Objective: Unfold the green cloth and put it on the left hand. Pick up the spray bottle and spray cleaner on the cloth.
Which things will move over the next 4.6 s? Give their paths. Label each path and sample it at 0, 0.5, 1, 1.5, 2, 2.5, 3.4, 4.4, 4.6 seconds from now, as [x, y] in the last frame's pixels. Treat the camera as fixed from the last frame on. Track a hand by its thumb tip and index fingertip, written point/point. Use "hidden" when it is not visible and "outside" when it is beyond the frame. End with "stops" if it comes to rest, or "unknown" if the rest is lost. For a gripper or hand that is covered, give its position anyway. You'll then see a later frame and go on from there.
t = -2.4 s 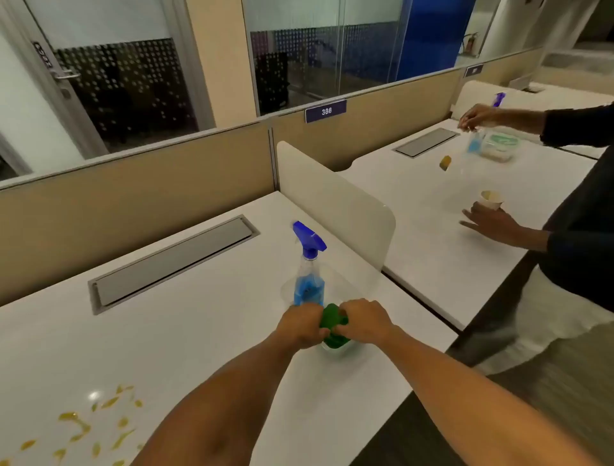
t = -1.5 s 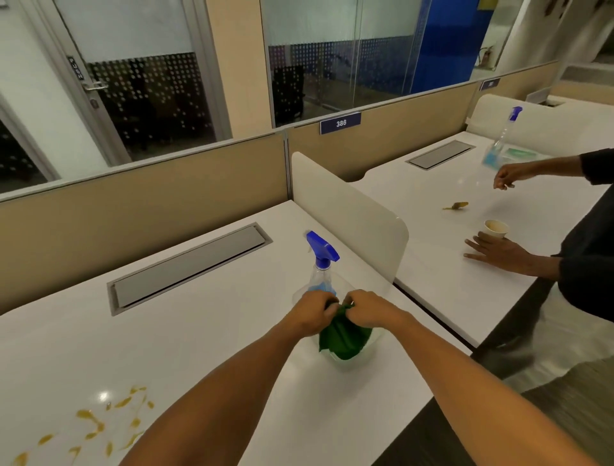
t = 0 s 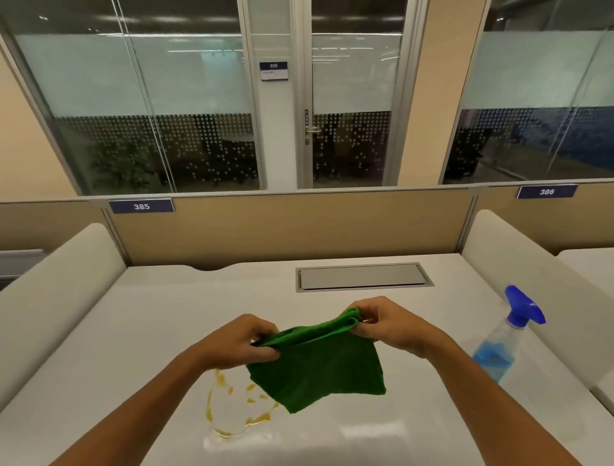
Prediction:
green cloth: [321, 363] [252, 342] [276, 375] [264, 373] [275, 371] hidden hidden [224, 397] [227, 396]
spray bottle with blue nozzle: [505, 341] [505, 341] [505, 341] [505, 341] [500, 345] hidden hidden [348, 404] [332, 401]
right hand: [348, 321]/[339, 324] [277, 266]/[269, 254] [300, 318]/[300, 312] [387, 324]/[391, 318] [505, 320]/[538, 308] unknown

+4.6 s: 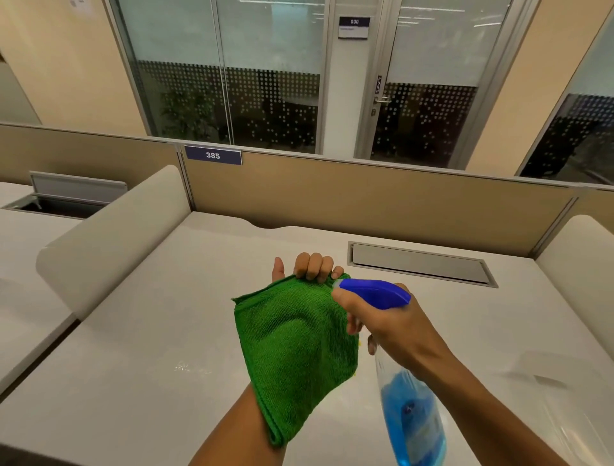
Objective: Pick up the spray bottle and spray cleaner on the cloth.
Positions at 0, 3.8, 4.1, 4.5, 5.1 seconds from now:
green cloth: [296, 348] [295, 336] [295, 334] [305, 338] [326, 348]
spray bottle with blue nozzle: [403, 380] [403, 371] [428, 388] [460, 389] [488, 339]
left hand: [285, 262]/[310, 274] [288, 247]/[306, 269] [293, 247]/[309, 266] [312, 254]/[321, 272] [337, 257]/[347, 277]
right hand: [341, 289]/[344, 312] [338, 277]/[343, 289] [371, 311]/[382, 307] [431, 323]/[440, 320] [493, 288]/[503, 289]

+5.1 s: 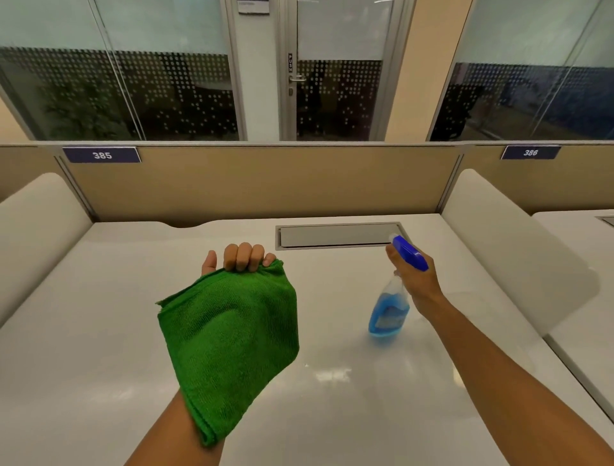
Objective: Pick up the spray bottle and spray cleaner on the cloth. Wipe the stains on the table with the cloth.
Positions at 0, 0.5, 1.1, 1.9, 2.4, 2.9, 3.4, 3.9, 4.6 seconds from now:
green cloth: [230, 341] [223, 351] [216, 355] [253, 354] [318, 338] [316, 348] [317, 350] [284, 301] [194, 317]
left hand: [231, 247]/[243, 264] [223, 256]/[233, 275] [212, 259]/[221, 279] [197, 290]/[213, 293] [165, 368]/[145, 361] [163, 378]/[141, 369] stops
right hand: [389, 247]/[399, 246] [395, 241]/[407, 239] [376, 289]/[401, 280] [277, 324]/[267, 314] [298, 375]/[306, 364] [289, 357]/[277, 351] [285, 352]/[309, 329] [253, 306]/[275, 286] [170, 350]/[169, 316]

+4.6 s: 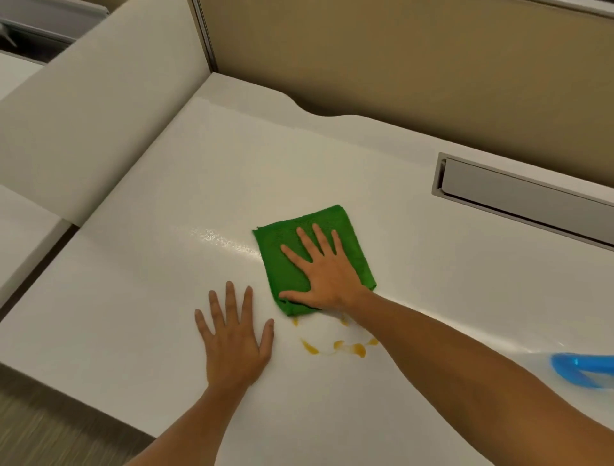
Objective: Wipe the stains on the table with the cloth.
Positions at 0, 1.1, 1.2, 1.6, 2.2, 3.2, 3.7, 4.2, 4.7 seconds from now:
green cloth: [313, 259] [440, 342] [440, 317] [384, 210] [272, 226] [402, 443] [475, 336] [371, 252] [323, 356]
right hand: [281, 292]/[284, 244] [389, 342]/[420, 304] [391, 314]/[424, 284] [340, 206]/[374, 187] [243, 255]/[248, 213] outside/[371, 399] [429, 335]/[459, 301] [333, 262]/[355, 228] [283, 387]/[298, 328]

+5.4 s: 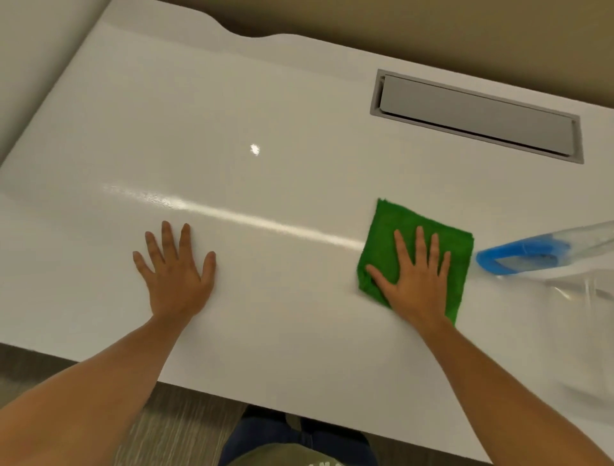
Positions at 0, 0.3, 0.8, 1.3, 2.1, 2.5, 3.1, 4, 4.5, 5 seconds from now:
green cloth: [416, 261] [408, 184] [261, 165] [269, 256] [415, 339] [321, 284] [321, 159] [344, 321] stops
left hand: [209, 256]/[183, 230] [209, 256]/[184, 230] [209, 255]/[183, 229] [209, 256]/[184, 230] [210, 257]/[184, 232] [209, 256]/[184, 232] [210, 255]/[184, 229] [209, 256]/[183, 230] [214, 258]/[185, 233] [244, 285]/[236, 270]
right hand: [372, 263]/[401, 231] [364, 182]/[399, 163] [218, 181]/[243, 146] [223, 278]/[245, 231] [366, 346]/[396, 305] [274, 305]/[294, 255] [277, 165]/[305, 137] [297, 343]/[321, 292] [299, 342]/[322, 288] [365, 309]/[395, 278]

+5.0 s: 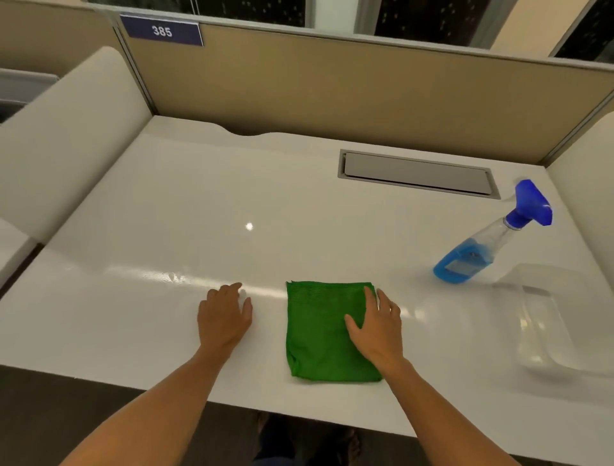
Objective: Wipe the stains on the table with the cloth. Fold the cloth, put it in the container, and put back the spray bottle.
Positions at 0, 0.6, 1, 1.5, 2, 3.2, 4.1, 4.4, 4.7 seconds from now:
green cloth: [333, 331] [336, 332] [337, 333] [338, 314] [356, 240] [366, 234] [457, 301] [544, 331] [607, 335]
left hand: [249, 301]/[241, 293] [308, 315]/[292, 310] [318, 325]/[304, 321] [312, 295]/[306, 292] [311, 222]/[322, 209] [373, 201]/[355, 202] [453, 277]/[452, 259] [538, 303]/[527, 290] [599, 313]/[583, 300]
right hand: [348, 314]/[370, 288] [378, 320]/[386, 313] [374, 328]/[380, 327] [376, 304]/[376, 304] [411, 233]/[408, 220] [378, 221]/[404, 187] [471, 306]/[483, 291] [570, 340]/[585, 332] outside

